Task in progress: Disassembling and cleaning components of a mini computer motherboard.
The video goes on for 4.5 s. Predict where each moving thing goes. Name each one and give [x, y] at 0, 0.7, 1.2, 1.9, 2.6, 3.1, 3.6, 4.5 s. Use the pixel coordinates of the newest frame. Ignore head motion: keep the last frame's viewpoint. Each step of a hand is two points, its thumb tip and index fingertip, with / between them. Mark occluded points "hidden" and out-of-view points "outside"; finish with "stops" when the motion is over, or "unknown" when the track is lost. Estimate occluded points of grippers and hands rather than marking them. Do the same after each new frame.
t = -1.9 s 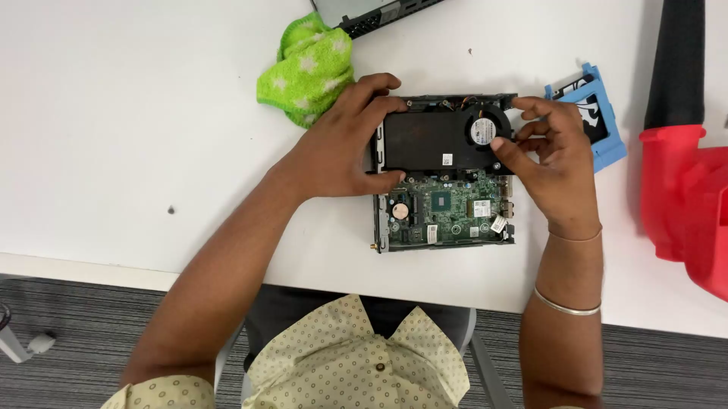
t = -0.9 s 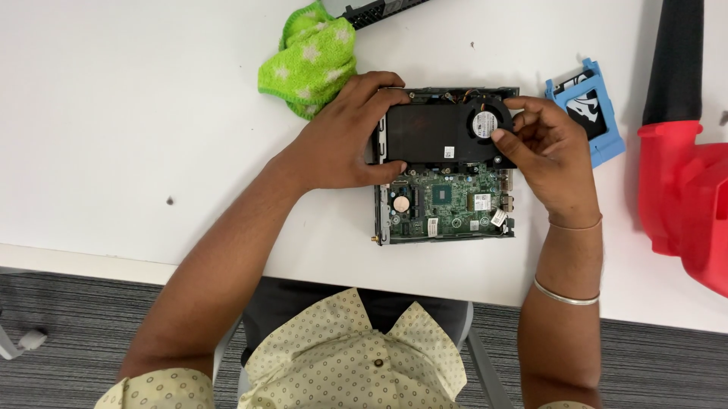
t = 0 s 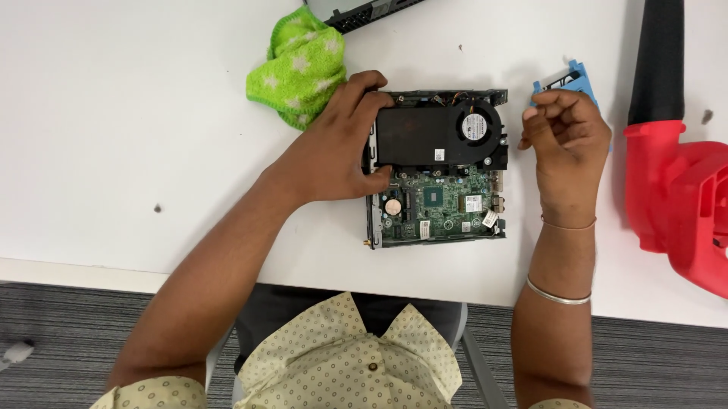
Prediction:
right hand: [527, 110]/[535, 101] [529, 105]/[536, 100] [511, 115]/[518, 107] [494, 122]/[509, 111] [493, 122]/[508, 109] [510, 116]/[514, 109] [537, 111]/[547, 90] [529, 124]/[550, 90]

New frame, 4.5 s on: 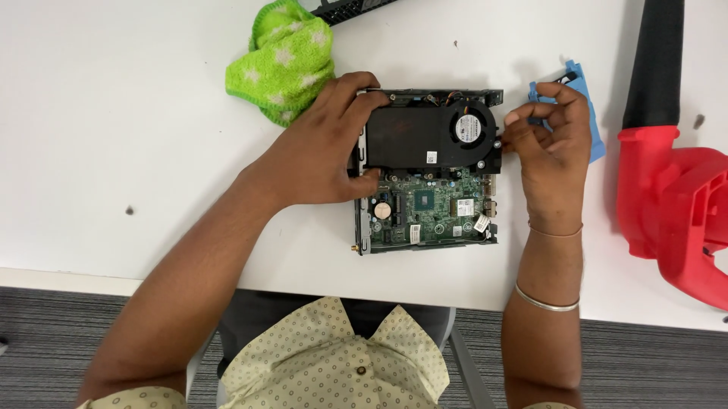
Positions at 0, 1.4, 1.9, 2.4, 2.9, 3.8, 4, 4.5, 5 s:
left hand: [372, 179]/[383, 97] [376, 177]/[379, 93] [375, 182]/[382, 97] [379, 188]/[384, 93] [408, 184]/[400, 89] [411, 178]/[410, 90] [409, 174]/[410, 96] [408, 175]/[408, 96] [408, 175]/[405, 102]
right hand: [518, 124]/[540, 90] [513, 118]/[536, 86] [510, 116]/[535, 86] [510, 119]/[534, 86] [504, 118]/[527, 86] [490, 121]/[515, 90] [487, 121]/[513, 89] [473, 124]/[502, 92] [494, 126]/[501, 97]

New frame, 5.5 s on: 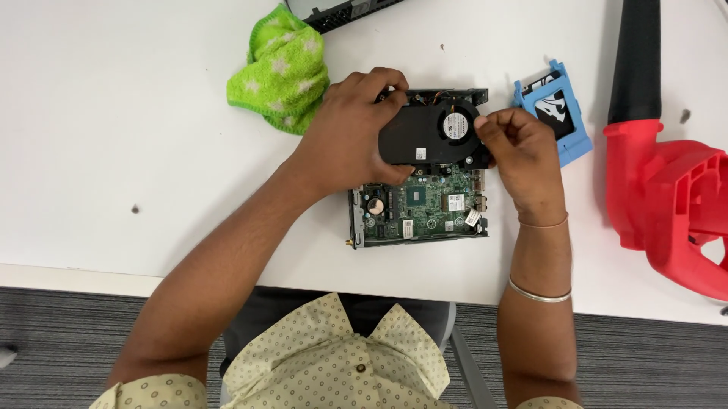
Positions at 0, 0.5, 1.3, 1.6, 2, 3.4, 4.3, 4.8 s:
black cooling fan with shroud: [421, 135] [421, 135] [423, 135] [425, 136] [425, 135] [430, 132] [437, 128] [438, 125]
left hand: [402, 175]/[399, 108] [402, 175]/[397, 112] [405, 173]/[401, 110] [405, 173]/[400, 110] [405, 172]/[404, 110] [413, 172]/[402, 113] [420, 171]/[405, 102] [424, 169]/[407, 97]
right hand: [481, 120]/[481, 131] [482, 118]/[478, 136] [484, 138]/[484, 130] [488, 140]/[483, 134] [490, 137]/[485, 133] [465, 184]/[472, 85] [465, 176]/[469, 102] [469, 171]/[470, 115]

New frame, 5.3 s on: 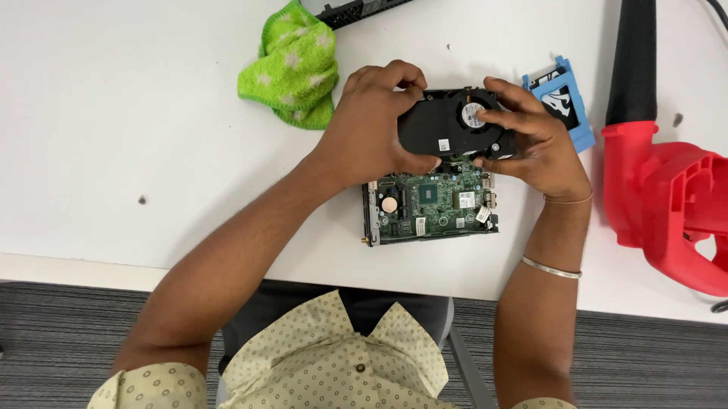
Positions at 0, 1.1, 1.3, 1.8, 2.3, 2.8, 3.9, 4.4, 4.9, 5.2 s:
black cooling fan with shroud: [444, 125] [494, 93] [499, 65] [473, 14] [445, 25] [434, 41] [423, 50] stops
left hand: [430, 169]/[418, 106] [397, 69]/[398, 6] [385, 73]/[401, 14] [403, 67]/[403, 26] [382, 46]/[374, 12] [398, 57]/[359, 7] [398, 61]/[360, 9] [392, 53]/[362, 5] [392, 55]/[374, 16] [393, 55]/[375, 18]
right hand: [474, 170]/[476, 119] [523, 125]/[529, 87] [534, 92]/[535, 68] [534, 22]/[518, 9] [496, 16]/[487, 18] [472, 29]/[479, 15] [472, 36]/[490, 22] [487, 28]/[495, 23] [493, 28]/[492, 28] [493, 28]/[493, 28]

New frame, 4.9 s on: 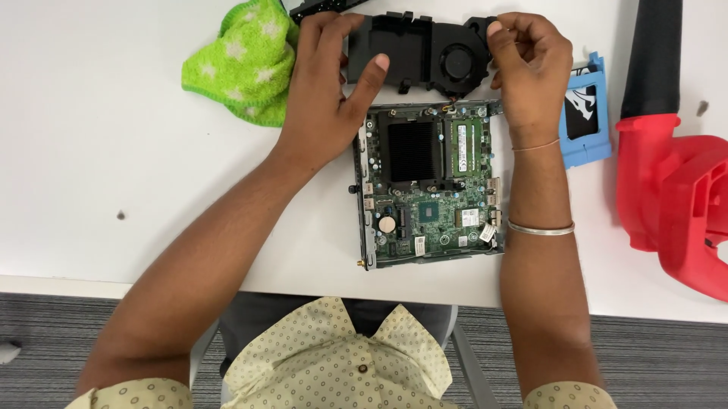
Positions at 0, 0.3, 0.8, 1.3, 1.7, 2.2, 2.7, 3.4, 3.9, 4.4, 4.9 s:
right hand: [496, 25]/[495, 24] [496, 26]/[497, 24] [495, 26]/[495, 27] [557, 49]/[578, 19] [498, 149]/[510, 131] [481, 167]/[490, 132] [502, 132]/[519, 124] [472, 189]/[466, 133] [468, 184]/[462, 125] stops

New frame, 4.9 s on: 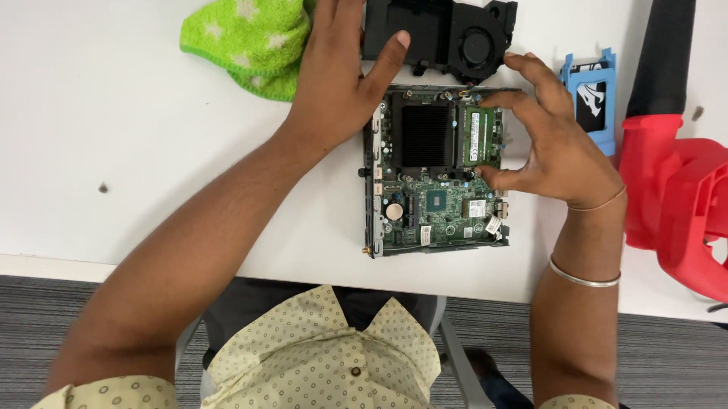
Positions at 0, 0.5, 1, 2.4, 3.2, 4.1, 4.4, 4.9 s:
black cooling fan with shroud: [438, 34] [436, 34] [436, 37] [434, 1] stops
left hand: [396, 41]/outside [396, 45]/outside [402, 44]/[377, 1] [474, 170]/[461, 111] [477, 179]/[468, 103] [468, 160]/[455, 105] [468, 158]/[454, 119] [478, 72]/[486, 48]
right hand: [482, 174]/[483, 111] [480, 174]/[482, 115] [481, 175]/[482, 112] [485, 169]/[524, 106] [493, 171]/[525, 117] [478, 161]/[498, 124] [481, 161]/[502, 123] [484, 154]/[517, 123]

